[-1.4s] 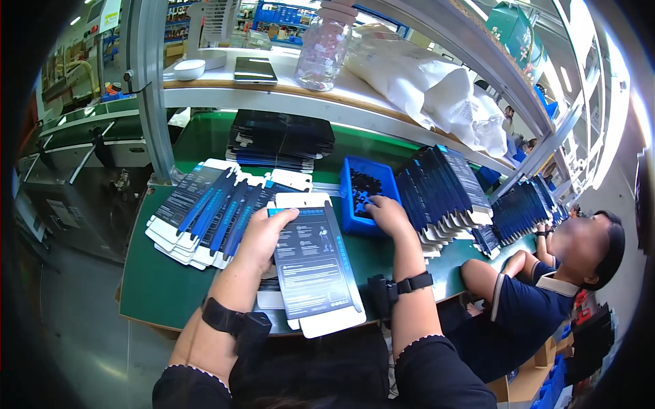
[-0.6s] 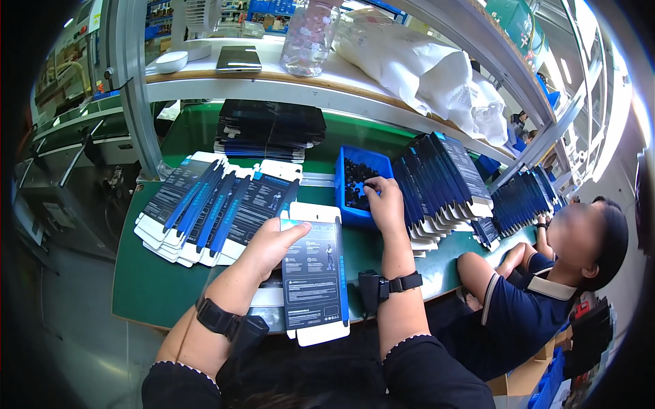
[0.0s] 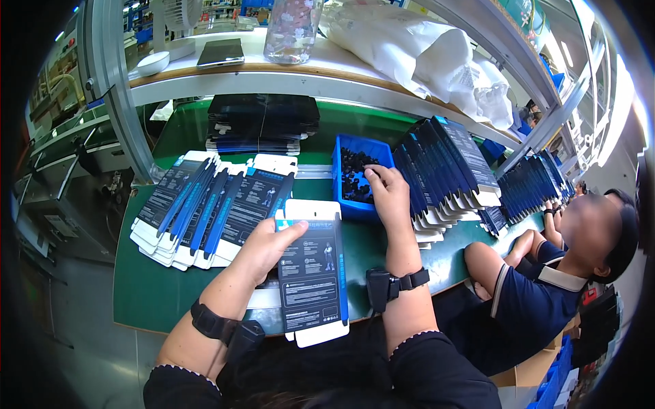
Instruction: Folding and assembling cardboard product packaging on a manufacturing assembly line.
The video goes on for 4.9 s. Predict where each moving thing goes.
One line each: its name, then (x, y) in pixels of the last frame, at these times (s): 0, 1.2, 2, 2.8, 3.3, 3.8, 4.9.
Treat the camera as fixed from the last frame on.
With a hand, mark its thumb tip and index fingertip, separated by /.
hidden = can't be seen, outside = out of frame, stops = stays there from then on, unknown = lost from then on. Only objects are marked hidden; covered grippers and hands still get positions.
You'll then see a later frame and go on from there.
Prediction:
dark blue printed cardboard box: (311, 272) (310, 279) (311, 281) (316, 283) (318, 285) (314, 282) (354, 274)
small black plastic clip: (366, 170) (313, 217) (317, 217) hidden hidden hidden hidden
left hand: (304, 225)/(308, 226) (298, 227)/(304, 220) (300, 230)/(302, 221) (303, 232)/(303, 223) (303, 235)/(302, 229) (302, 228)/(303, 219) (327, 225)/(323, 232)
right hand: (373, 172)/(372, 165) (318, 216)/(319, 212) (324, 215)/(325, 211) (316, 223)/(319, 226) (315, 230)/(321, 229) (318, 222)/(323, 225) (329, 218)/(333, 205)

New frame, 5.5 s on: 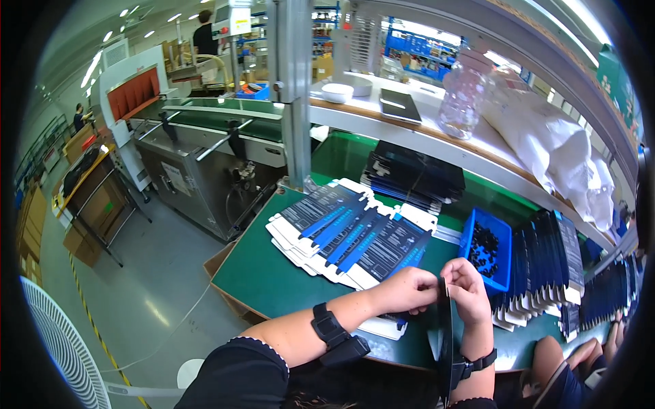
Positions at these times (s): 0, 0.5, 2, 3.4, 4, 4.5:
dark blue printed cardboard box: (446, 337) (413, 321) (423, 297) (434, 272) (442, 267) (440, 270)
left hand: (440, 293)/(434, 302) (410, 267)/(416, 266) (408, 245)/(406, 239) (423, 298)/(423, 236) (411, 303)/(431, 240) (403, 299)/(431, 242)
right hand: (445, 287)/(446, 273) (426, 282)/(423, 258) (441, 267)/(447, 240) (464, 251)/(460, 238) (480, 248)/(471, 240) (473, 252)/(469, 235)

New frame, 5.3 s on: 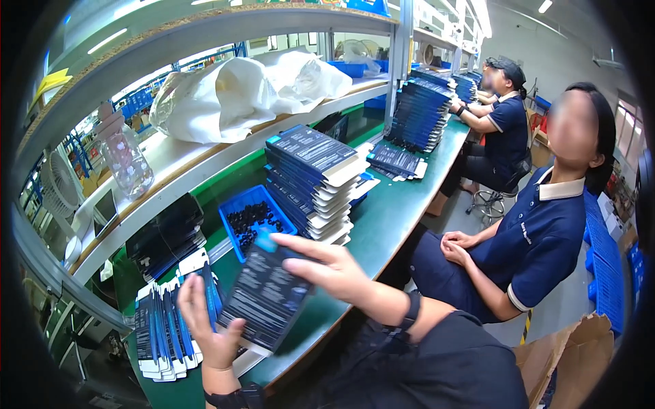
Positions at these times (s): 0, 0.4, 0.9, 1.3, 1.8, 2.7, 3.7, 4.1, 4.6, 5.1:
dark blue printed cardboard box: (266, 293) (496, 358) hidden hidden hidden hidden hidden hidden hidden hidden
dark blue printed cardboard box: (205, 286) (205, 286) (205, 286) (205, 286) (205, 286) (205, 286) (203, 314) (260, 339) (261, 341) (267, 339)
left hand: (247, 320)/(198, 279) (214, 297)/(207, 290) (210, 298)/(206, 295) (220, 299)/(216, 298) (230, 300)/(226, 298) (227, 303)/(208, 293) (184, 295)/(160, 289) (222, 292)/(228, 296) (227, 295)/(234, 297) (230, 294)/(234, 297)
right hand: (290, 267)/(277, 240) (488, 333)/(475, 332) unknown

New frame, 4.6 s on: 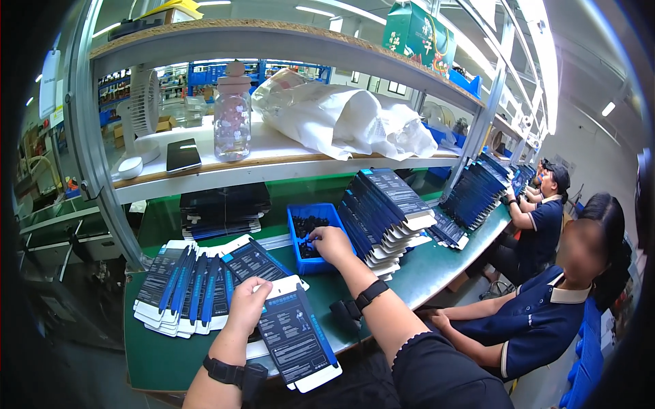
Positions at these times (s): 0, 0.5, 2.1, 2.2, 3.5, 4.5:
dark blue printed cardboard box: (295, 333) (296, 332) (277, 327) (277, 327) (293, 325) (280, 332)
small black plastic clip: (310, 240) (317, 229) (258, 277) (258, 277) hidden hidden
left hand: (270, 284)/(273, 289) (270, 284)/(271, 289) (254, 280)/(252, 276) (253, 280)/(251, 277) (257, 276)/(261, 272) (256, 280)/(261, 280)
right hand: (315, 243)/(312, 236) (319, 233)/(318, 225) (263, 281)/(259, 274) (262, 282)/(258, 274) (276, 269)/(280, 268) (271, 278)/(276, 278)

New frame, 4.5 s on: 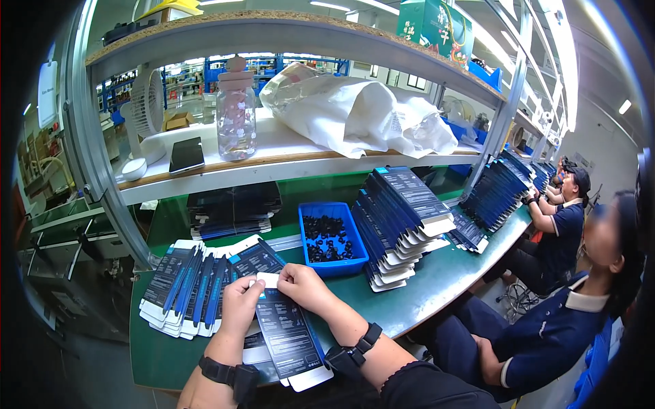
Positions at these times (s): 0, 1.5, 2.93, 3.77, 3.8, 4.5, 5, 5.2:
dark blue printed cardboard box: (290, 332) (291, 332) (286, 330) (288, 322) (290, 321) (276, 293) (269, 303) (266, 306)
left hand: (262, 282)/(268, 282) (272, 290)/(274, 280) (255, 282)/(264, 276) (257, 280)/(267, 276) (257, 278)/(267, 273) (268, 292)/(294, 291) (236, 267)/(230, 252) (228, 264)/(230, 258)
right hand: (279, 280)/(284, 280) (276, 279)/(276, 280) (265, 280)/(263, 270) (278, 271)/(278, 263) (280, 269)/(281, 262) (284, 253)/(279, 248) (265, 263)/(275, 236) (262, 270)/(263, 249)

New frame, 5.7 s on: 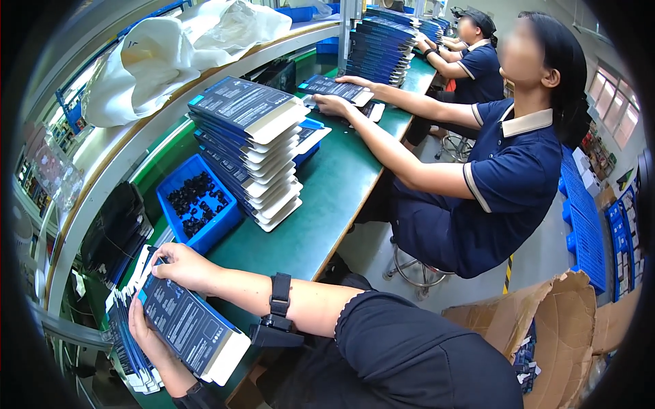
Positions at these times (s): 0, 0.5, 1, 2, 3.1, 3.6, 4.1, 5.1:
dark blue printed cardboard box: (187, 322) (190, 328) (188, 322) (168, 268) (160, 223) hidden hidden hidden
dark blue printed cardboard box: (139, 277) (139, 277) (139, 277) (139, 277) (139, 277) (139, 277) (139, 277) (159, 296)
left hand: (133, 302)/(139, 289) (137, 300)/(132, 287) (141, 297)/(128, 278) (189, 303)/(138, 275) (168, 302)/(102, 296) (164, 294)/(127, 279) (161, 291)/(140, 281) (136, 293)/(112, 302)
right hand: (155, 273)/(150, 270) (154, 274)/(142, 260) (158, 270)/(155, 268) (175, 223)/(167, 214) (206, 192)/(205, 207) (465, 367)/outside (235, 345)/(195, 305) (201, 324)/(185, 267)

